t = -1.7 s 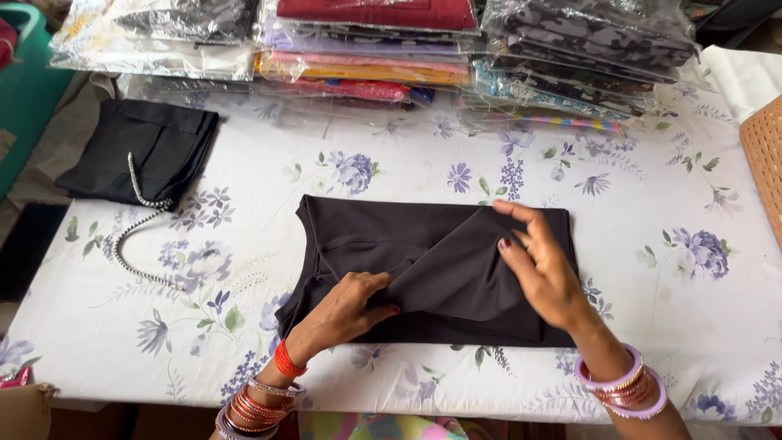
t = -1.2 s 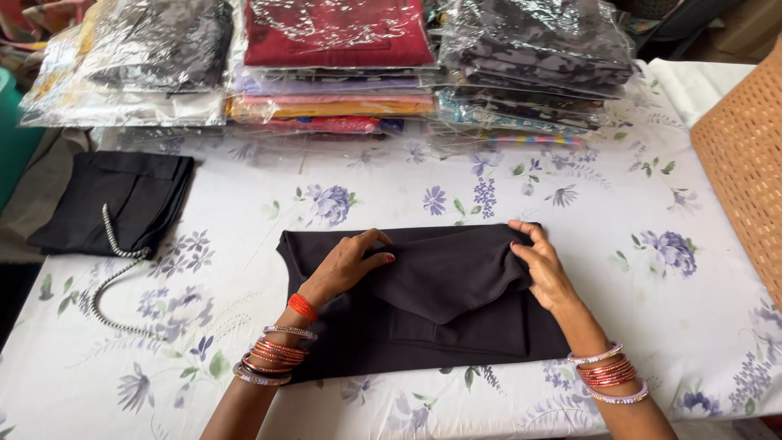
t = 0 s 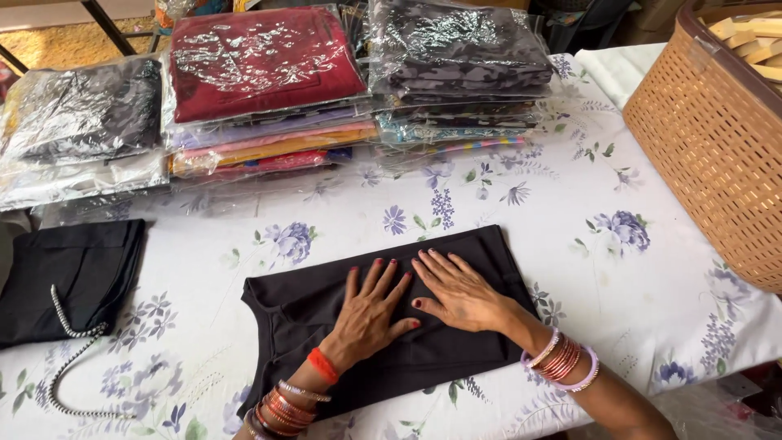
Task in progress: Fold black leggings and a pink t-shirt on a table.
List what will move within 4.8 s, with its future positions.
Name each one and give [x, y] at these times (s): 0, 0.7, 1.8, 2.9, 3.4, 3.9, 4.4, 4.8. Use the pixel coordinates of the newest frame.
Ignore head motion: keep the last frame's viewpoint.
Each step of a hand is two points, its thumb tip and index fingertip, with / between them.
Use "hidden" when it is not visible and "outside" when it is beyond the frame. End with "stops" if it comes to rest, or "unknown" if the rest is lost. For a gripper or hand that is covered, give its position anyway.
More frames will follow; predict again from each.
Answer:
black t-shirt: [389, 320] [395, 322] [390, 315] [398, 317] [377, 329] [345, 331] [345, 327] [330, 337]
left hand: [418, 324]/[406, 272] [393, 320]/[368, 265] [365, 297]/[340, 250] [364, 299]/[361, 259] [388, 329]/[399, 301] [357, 383]/[392, 361] outside/[384, 438] [294, 373]/[277, 348]
right hand: [422, 302]/[422, 258] [452, 296]/[450, 255] [510, 272]/[537, 255] [489, 280]/[519, 259] [470, 270]/[460, 266] [326, 317]/[339, 270] [295, 356]/[292, 296] [364, 276]/[359, 256]

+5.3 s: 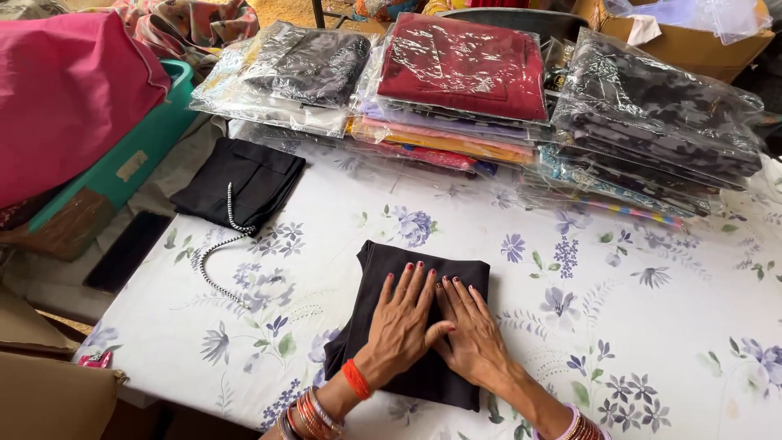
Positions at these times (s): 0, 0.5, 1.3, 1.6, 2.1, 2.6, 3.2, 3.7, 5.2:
black t-shirt: [413, 324] [421, 327] [421, 306] [417, 308] [488, 319] [517, 322] [525, 324] [533, 327] [532, 324]
left hand: [450, 321]/[427, 271] [405, 288]/[396, 257] [410, 321]/[416, 350] [431, 330]/[438, 335] [471, 339]/[469, 304] [443, 350]/[448, 310] [452, 371]/[459, 350] [475, 392]/[469, 381] [560, 347]/[560, 305]
right hand: [434, 337]/[441, 286] [464, 322]/[494, 283] [454, 315]/[468, 291] [491, 343]/[455, 326] [580, 338]/[528, 313] [606, 354]/[568, 319] [584, 414]/[584, 398] [616, 415]/[606, 402] [569, 376]/[583, 335]

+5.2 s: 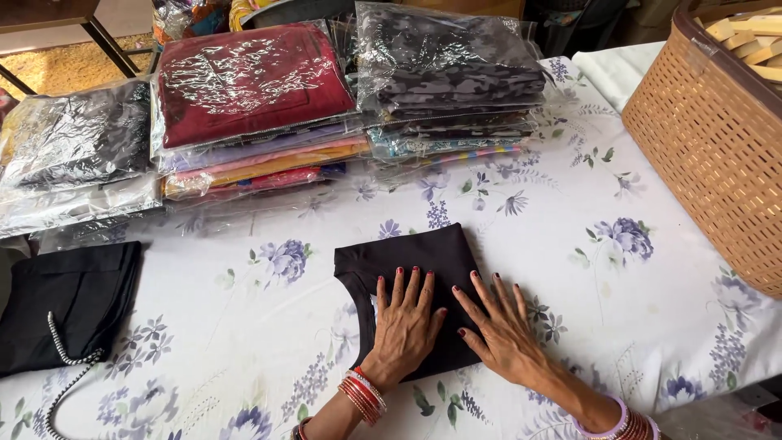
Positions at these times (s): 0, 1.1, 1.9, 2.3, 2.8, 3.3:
black t-shirt: [413, 299] [409, 274] [422, 305] [421, 301] [416, 310] [441, 306]
left hand: [442, 309]/[429, 270] [468, 221]/[479, 199] [368, 216]/[353, 204] [336, 238]/[327, 226] [311, 242]/[316, 234] [313, 242]/[320, 236]
right hand: [461, 330]/[458, 287] [431, 316]/[421, 302] [463, 288]/[472, 251] [465, 284]/[476, 258] [449, 297]/[462, 254] [471, 285]/[473, 250]

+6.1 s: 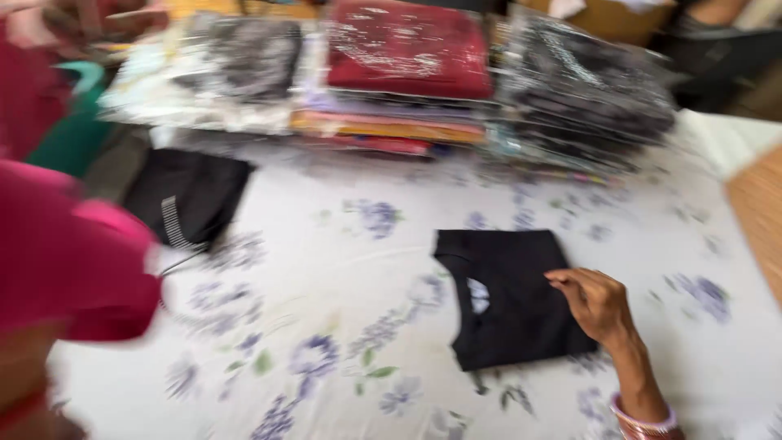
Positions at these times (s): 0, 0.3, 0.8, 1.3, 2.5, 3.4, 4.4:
black t-shirt: [513, 297] [513, 297] [513, 297] [527, 302] [568, 301] [229, 282] [126, 224]
pink t-shirt: [71, 257] [309, 289] [328, 301] stops
left hand: outside/[90, 196] [335, 176]/[362, 173] [467, 292]/[442, 257] [483, 307]/[450, 277] [486, 292]/[545, 281] [203, 292]/[218, 288] [214, 258]/[176, 233]
right hand: [562, 276]/[554, 273] [593, 282]/[583, 275] [575, 288]/[584, 259] [565, 288]/[566, 250] [630, 294]/[606, 250] [275, 243]/[234, 213] [197, 214]/[181, 190]

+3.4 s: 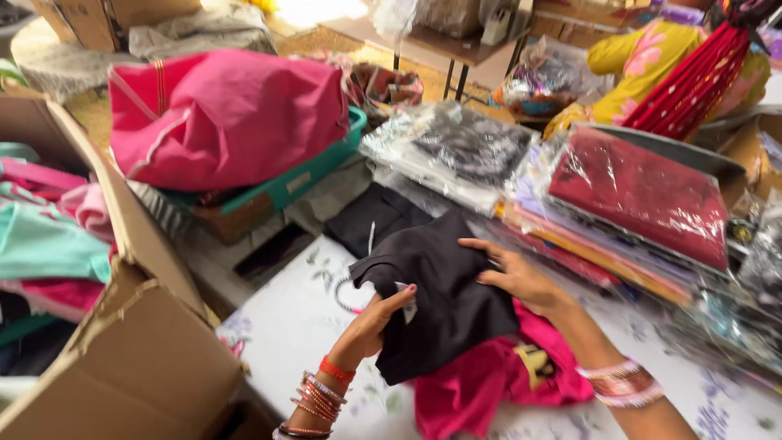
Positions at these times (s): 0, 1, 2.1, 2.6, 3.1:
black t-shirt: [437, 291] [368, 214] [370, 219] [387, 237] [387, 237]
pink t-shirt: [489, 379] [489, 379] [489, 379] [489, 379] [481, 365]
left hand: [416, 288]/[420, 291] [409, 268]/[397, 237] [419, 282]/[399, 266] [462, 349]/[462, 323] outside/[466, 406]
right hand: [482, 281]/[462, 243] [404, 230]/[402, 209] [412, 219]/[418, 203] [585, 391]/[582, 358] [564, 423]/[583, 378]

